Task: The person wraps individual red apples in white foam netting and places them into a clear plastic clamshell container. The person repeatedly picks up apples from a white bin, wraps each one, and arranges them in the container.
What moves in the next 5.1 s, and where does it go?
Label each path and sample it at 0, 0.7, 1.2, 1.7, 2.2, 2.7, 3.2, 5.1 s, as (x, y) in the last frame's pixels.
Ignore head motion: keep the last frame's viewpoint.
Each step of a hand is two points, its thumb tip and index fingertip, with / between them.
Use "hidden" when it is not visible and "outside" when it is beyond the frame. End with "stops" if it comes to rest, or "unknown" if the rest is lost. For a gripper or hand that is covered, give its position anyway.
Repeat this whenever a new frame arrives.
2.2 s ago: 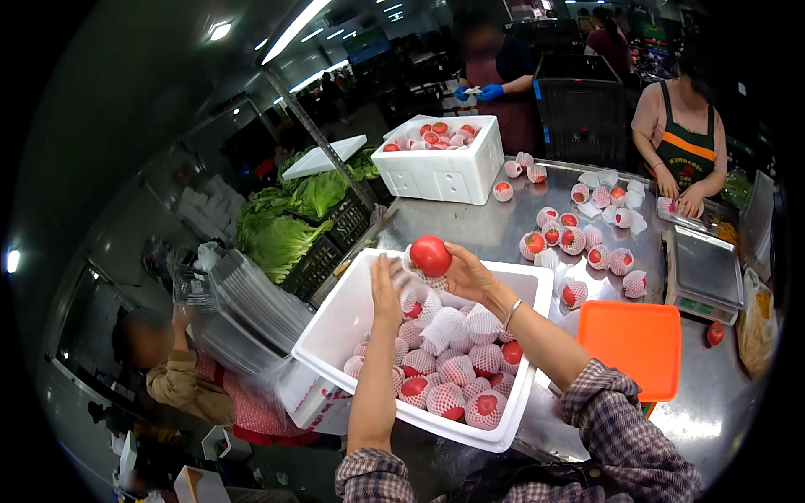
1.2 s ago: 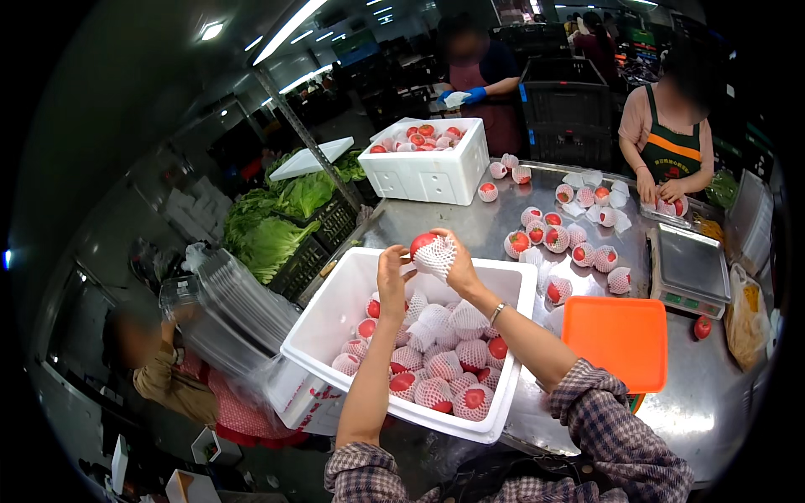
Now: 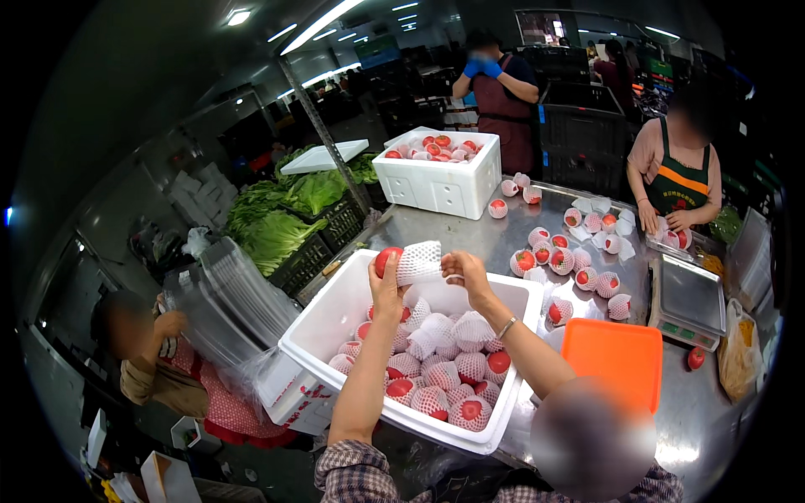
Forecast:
red tomato-like fruit: (392, 263) (403, 267) (427, 264) (431, 274) (447, 259) (440, 264) (573, 251) (592, 311)
white foam net sleeve: (420, 263) (447, 253) (417, 283) (421, 291) (443, 258) (435, 261) (570, 249) (593, 308)
left hand: (391, 254)/(388, 253) (394, 257)/(395, 256) (390, 265)/(407, 265) (409, 265)/(421, 265) (446, 274)/(431, 257) (423, 261)/(422, 252) (457, 324)/(451, 298) (451, 287)/(435, 253)
right hand: (451, 253)/(442, 260) (450, 257)/(452, 260) (433, 264)/(425, 254) (448, 265)/(423, 260) (440, 271)/(450, 244) (433, 276)/(441, 242) (568, 256)/(577, 235) (460, 258)/(457, 258)

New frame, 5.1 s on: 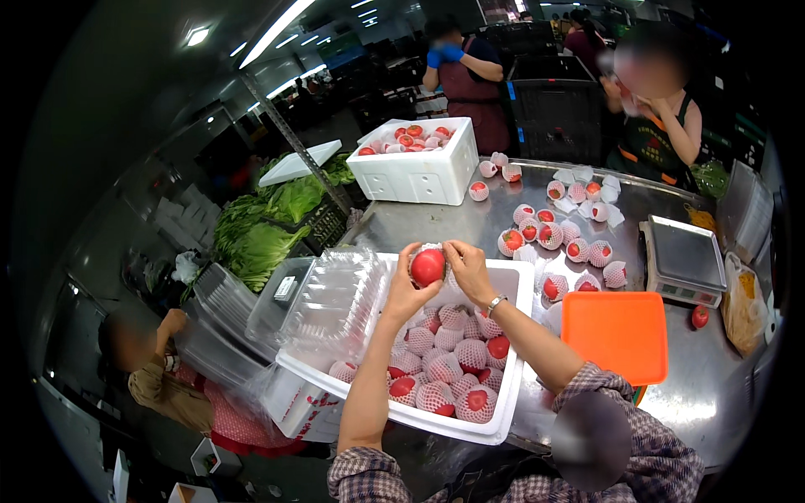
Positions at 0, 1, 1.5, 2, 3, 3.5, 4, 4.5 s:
red tomato-like fruit: (428, 265) (419, 255) (410, 251) (418, 253) (422, 254) (428, 257) stops
white foam net sleeve: (430, 250) (451, 260) (472, 241) (442, 236) (442, 237) (441, 236) (435, 239) (421, 269)
left hand: (440, 278)/(419, 245) (408, 257)/(414, 244) (399, 251)/(410, 243) (434, 267)/(393, 236) (436, 268)/(403, 237) (440, 273)/(412, 241) (410, 255)/(410, 241) (408, 259)/(418, 254)
right hand: (445, 247)/(442, 247) (457, 238)/(443, 243) (481, 227)/(473, 228) (440, 252)/(446, 236) (437, 258)/(440, 237) (439, 253)/(439, 239) (445, 250)/(432, 240) (456, 246)/(434, 244)

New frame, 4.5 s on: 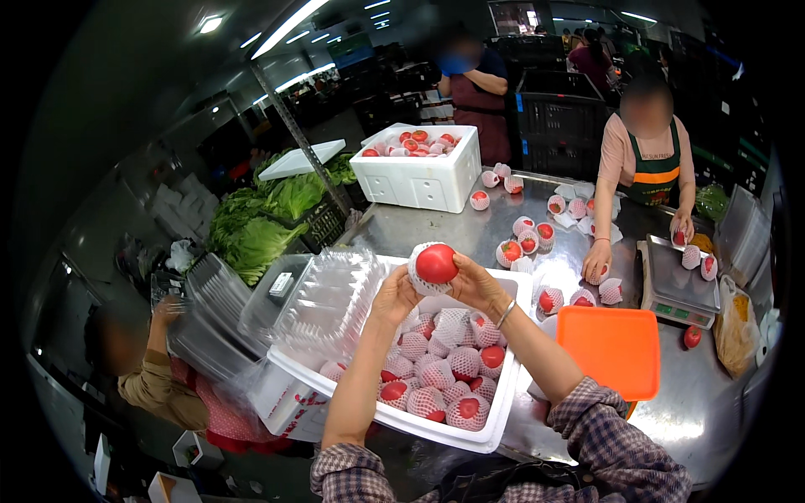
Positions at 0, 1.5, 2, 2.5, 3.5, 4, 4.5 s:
red tomato-like fruit: (435, 264) (420, 269) (416, 270) (430, 276) (571, 300) stops
white foam net sleeve: (421, 274) (414, 263) (416, 260) (430, 267) (572, 298) stops
red tomato-like fruit: hidden hidden hidden hidden (479, 296) (425, 268) (424, 266)
white foam net sleeve: hidden hidden hidden hidden (472, 297) (417, 264) (444, 255)
left hand: (407, 264)/(416, 260) (426, 262)/(416, 247) (420, 260)/(405, 254) (424, 260)/(420, 254) (471, 291)/(477, 284) (430, 270)/(410, 254) (411, 259)/(416, 255)
right hand: (457, 254)/(434, 250) (438, 267)/(436, 251) (438, 268)/(439, 260) (435, 285)/(438, 245) (515, 228)/(500, 229) (440, 255)/(436, 255) (466, 241)/(452, 245)

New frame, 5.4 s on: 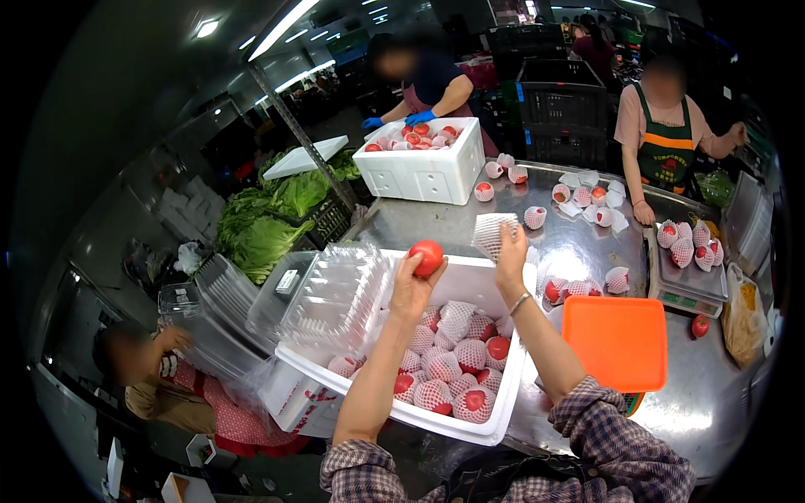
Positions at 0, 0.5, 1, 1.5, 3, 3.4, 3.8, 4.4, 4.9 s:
red tomato-like fruit: (425, 258) (434, 254) (441, 251) (446, 251) (451, 255) (446, 256) (436, 253) (455, 253) (435, 271)
white foam net sleeve: (493, 234) (454, 242) (463, 249) (465, 249) (468, 250) (463, 252) (457, 254) (447, 275) (429, 266)
left hand: (419, 254)/(420, 246) (450, 268)/(410, 235) (450, 270)/(423, 240) (450, 272)/(426, 242) (451, 275)/(430, 242) (451, 275)/(430, 241) (446, 271)/(422, 238) (433, 259)/(450, 257) (428, 264)/(419, 255)
right hand: (501, 225)/(494, 223) (437, 268)/(441, 244) (453, 249)/(443, 249) (452, 252)/(443, 251) (447, 255)/(441, 257) (450, 255)/(440, 255) (450, 253)/(441, 248) (476, 243)/(450, 243) (441, 282)/(447, 249)

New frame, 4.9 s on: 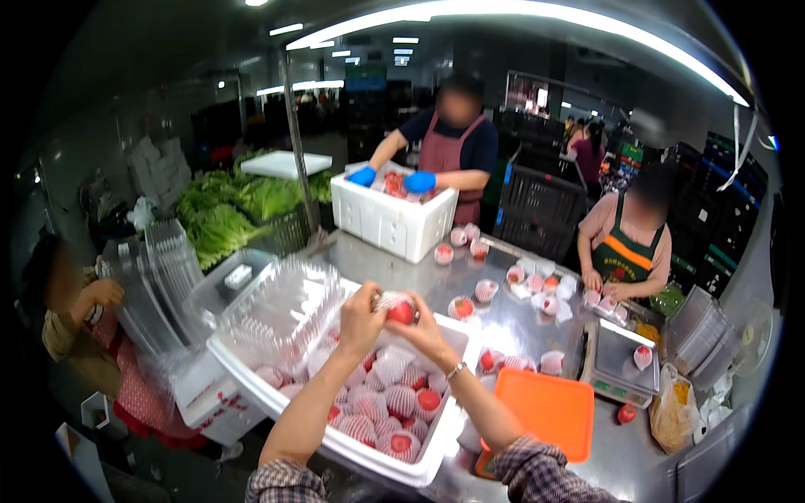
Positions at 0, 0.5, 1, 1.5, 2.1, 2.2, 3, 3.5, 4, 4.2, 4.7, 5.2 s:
red tomato-like fruit: (399, 309) (458, 282) hidden hidden (531, 316) stops
white foam net sleeve: (392, 303) (455, 274) hidden hidden (530, 317) stops
red tomato-like fruit: (370, 406) (370, 406) (370, 407) (395, 317) (375, 295) (375, 291) (374, 291) (378, 287) (394, 291) (402, 287) (399, 295) (410, 285)
white foam net sleeve: (370, 406) (370, 406) (370, 407) (405, 308) (392, 288) (396, 291) (413, 294) (408, 287) (411, 284) (390, 295) (384, 301) (406, 279)
left hand: (380, 303)/(374, 291) (417, 328)/(419, 301) (382, 424)/(374, 405) (385, 299)/(396, 307) (378, 290)/(371, 284) (365, 281)/(373, 283) (350, 276)/(379, 289) (379, 290)/(375, 282) (391, 305)/(376, 277) (369, 286)/(376, 283) (367, 286)/(375, 285) (394, 301)/(394, 289)
right hand: (389, 322)/(401, 293) (453, 288)/(471, 264) (509, 335)/(515, 316) (402, 326)/(407, 302) (403, 283)/(397, 284) (411, 280)/(398, 285) (434, 278)/(423, 276) (410, 297)/(407, 292) (397, 289)/(394, 282) (423, 281)/(401, 274) (419, 290)/(396, 279) (396, 292)/(416, 270)

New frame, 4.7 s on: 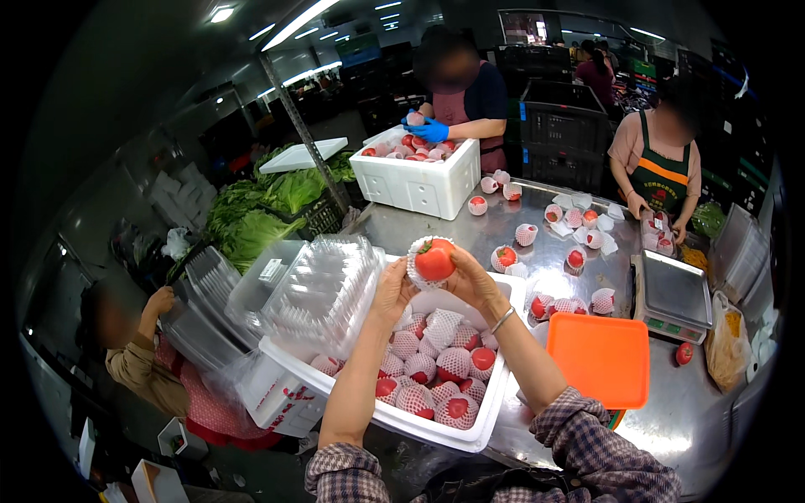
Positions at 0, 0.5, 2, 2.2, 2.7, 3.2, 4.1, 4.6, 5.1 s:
red tomato-like fruit: (435, 260) (444, 248) (553, 253) stops
white foam net sleeve: (421, 269) (439, 243) (553, 256) stops
large red tomato-like fruit: (454, 365) (454, 365) (453, 366) (451, 358) (442, 261) (426, 260) (417, 256) stops
white foam net sleeve: (454, 362) (454, 362) (453, 363) (453, 352) (434, 247) (419, 276) (438, 266) (444, 268) (455, 262)
left hand: (404, 257)/(412, 255) (431, 267)/(429, 255) (458, 382)/(463, 344) (461, 358)/(457, 326) (409, 245)/(430, 248) (396, 253)/(402, 259) (393, 250)/(417, 252) (383, 250)/(418, 251) (389, 254)/(419, 256)
right hand: (452, 252)/(430, 245) (433, 258)/(449, 231) (471, 300)/(470, 291) (468, 297)/(469, 290) (453, 255)/(444, 244) (447, 241)/(425, 255) (455, 248)/(444, 250) (450, 247)/(439, 252) (471, 241)/(458, 239)

